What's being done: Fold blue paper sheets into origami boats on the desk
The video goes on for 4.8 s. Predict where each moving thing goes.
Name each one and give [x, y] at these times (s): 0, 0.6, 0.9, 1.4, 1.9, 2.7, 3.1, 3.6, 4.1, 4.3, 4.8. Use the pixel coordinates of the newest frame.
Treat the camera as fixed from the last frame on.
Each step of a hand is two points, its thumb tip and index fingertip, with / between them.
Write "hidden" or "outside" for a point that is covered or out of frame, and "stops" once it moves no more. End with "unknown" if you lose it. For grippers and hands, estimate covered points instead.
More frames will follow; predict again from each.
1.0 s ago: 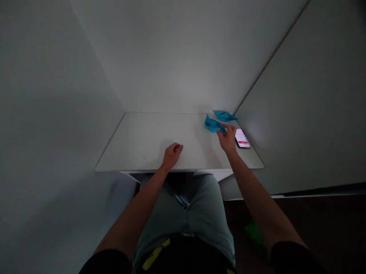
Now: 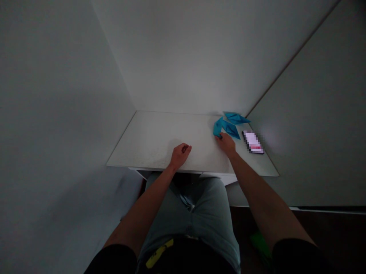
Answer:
blue origami paper boat: [217, 128] [188, 152] [189, 158] [192, 160] [195, 158] [193, 156] [191, 154] [192, 152] [193, 151] [193, 152] [192, 156]
left hand: [191, 146]/[189, 150] [189, 147]/[186, 137] [192, 156]/[192, 143] [190, 157]/[192, 147] [188, 157]/[194, 147] [186, 153]/[191, 147] [185, 150]/[189, 147] [188, 152]/[189, 147] stops
right hand: [216, 137]/[218, 133] [194, 158]/[193, 161] [196, 153]/[195, 153] [193, 151]/[196, 152] [195, 150]/[198, 149] [192, 152]/[196, 149] [189, 157]/[195, 151] [190, 151]/[193, 150] [193, 150]/[195, 149] [195, 148]/[194, 145] [193, 151]/[191, 148]

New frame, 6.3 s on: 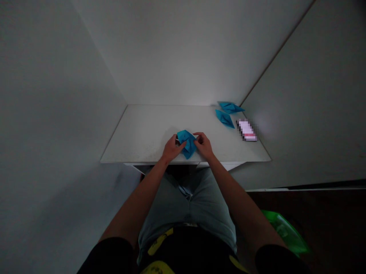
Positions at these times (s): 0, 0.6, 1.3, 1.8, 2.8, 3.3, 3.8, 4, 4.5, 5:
blue origami paper boat: [188, 144] [185, 142] [191, 143] [188, 140] [190, 145] [193, 149] [192, 143] [190, 144] [179, 155] [172, 145]
left hand: [186, 142]/[182, 140] [177, 134]/[178, 137] [188, 142]/[191, 140] [182, 135]/[181, 136] [167, 133]/[165, 135] [177, 135]/[176, 138] [173, 135]/[174, 139] [161, 135]/[162, 137] [150, 134]/[152, 134] [173, 148]/[171, 140]
right hand: [194, 141]/[193, 135] [194, 139]/[195, 132] [188, 138]/[190, 135] [199, 129]/[202, 134] [211, 127]/[213, 129] [205, 126]/[207, 130] [210, 120]/[211, 122] [218, 118]/[219, 120] [191, 148]/[189, 144] [191, 142]/[188, 135]

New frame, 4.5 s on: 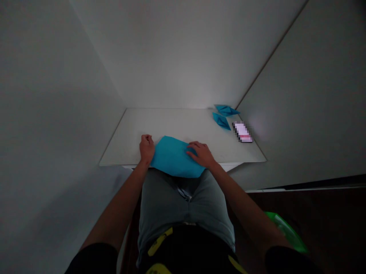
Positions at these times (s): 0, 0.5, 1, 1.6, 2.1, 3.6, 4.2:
blue origami paper boat: [177, 157] [170, 147] [142, 138] [133, 138] stops
blue origami paper boat: [221, 121] [221, 121] [221, 121] [221, 121] [220, 123] [188, 141] [189, 141]
left hand: [150, 136]/[151, 136] [172, 149]/[170, 142] [144, 140]/[134, 137] [135, 141]/[125, 138] [166, 139]/[161, 134] [176, 141]/[180, 140] [183, 147]/[184, 139]
right hand: [189, 150]/[188, 146] [189, 144]/[187, 137] [200, 143]/[202, 139] [219, 132]/[224, 126] [229, 130]/[227, 128] [195, 142]/[197, 133] [193, 140]/[195, 140]

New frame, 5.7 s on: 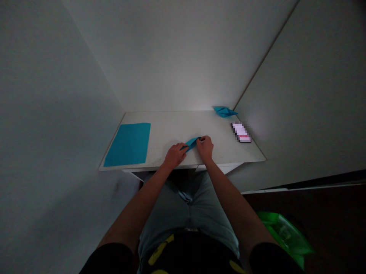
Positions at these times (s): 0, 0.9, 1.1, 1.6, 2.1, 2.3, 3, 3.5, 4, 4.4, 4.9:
blue origami paper boat: [192, 143] [194, 144] [194, 145] [191, 141] [192, 141] [192, 144] [184, 146] [182, 147] [180, 145] stops
left hand: [184, 153]/[190, 149] [190, 159]/[192, 143] [191, 159]/[192, 144] [185, 149]/[186, 141] [187, 151]/[186, 146] [184, 148]/[186, 145] [178, 144]/[176, 138] [175, 144]/[172, 140] [175, 145]/[172, 139] [173, 143]/[171, 140] [171, 140]/[170, 141]
right hand: [198, 139]/[200, 139] [197, 136]/[198, 140] [200, 135]/[200, 140] [202, 138]/[201, 141] [205, 136]/[204, 140] [201, 136]/[202, 139] [191, 144]/[187, 141] [189, 144]/[188, 142] [186, 149]/[187, 145] [187, 151]/[188, 151] [191, 145]/[192, 148]

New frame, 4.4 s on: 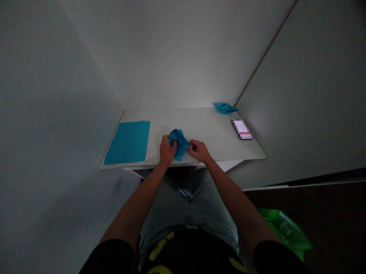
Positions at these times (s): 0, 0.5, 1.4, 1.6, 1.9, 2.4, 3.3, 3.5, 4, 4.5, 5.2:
blue origami paper boat: [179, 143] [180, 142] [185, 139] [186, 138] [187, 137] [185, 136] [184, 146] [184, 146] [185, 147] [187, 150] [190, 153]
left hand: [173, 140]/[171, 137] [171, 138]/[170, 139] [173, 137]/[171, 139] [173, 137]/[170, 139] [171, 136]/[168, 138] [164, 135]/[163, 136] [184, 151]/[181, 141] [185, 150]/[181, 140] [178, 142]/[170, 132] [178, 142]/[169, 131] [179, 149]/[170, 137]
right hand: [186, 148]/[188, 149] [191, 143]/[192, 145] [195, 137]/[195, 139] [196, 135]/[196, 137] [199, 135]/[198, 136] [202, 134]/[200, 134] [185, 142]/[185, 135] [186, 144]/[187, 134] [193, 142]/[196, 132] [201, 139]/[205, 131] [201, 139]/[206, 131]

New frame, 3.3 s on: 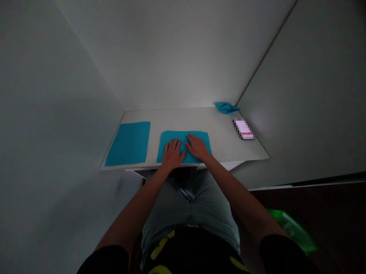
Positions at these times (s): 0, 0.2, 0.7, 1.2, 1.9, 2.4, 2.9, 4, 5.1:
blue origami paper boat: [184, 147] [185, 147] [186, 148] [187, 151] [190, 153] [162, 132] [136, 142] [132, 143] [132, 143]
blue origami paper boat: [227, 108] [227, 108] [227, 108] [227, 108] [227, 108] [227, 108] [227, 108] [226, 108] [188, 146]
left hand: [185, 151]/[182, 141] [185, 150]/[181, 141] [178, 143]/[170, 133] [179, 143]/[169, 132] [179, 150]/[171, 137] [144, 130]/[144, 132] [114, 141]/[114, 138] [152, 146]/[145, 137] [167, 139]/[165, 135]
right hand: [186, 142]/[186, 135] [186, 144]/[187, 134] [194, 142]/[196, 132] [202, 140]/[206, 131] [202, 140]/[207, 131] [203, 138]/[208, 131] [203, 138]/[208, 132] [229, 111]/[234, 112] [196, 143]/[192, 137]

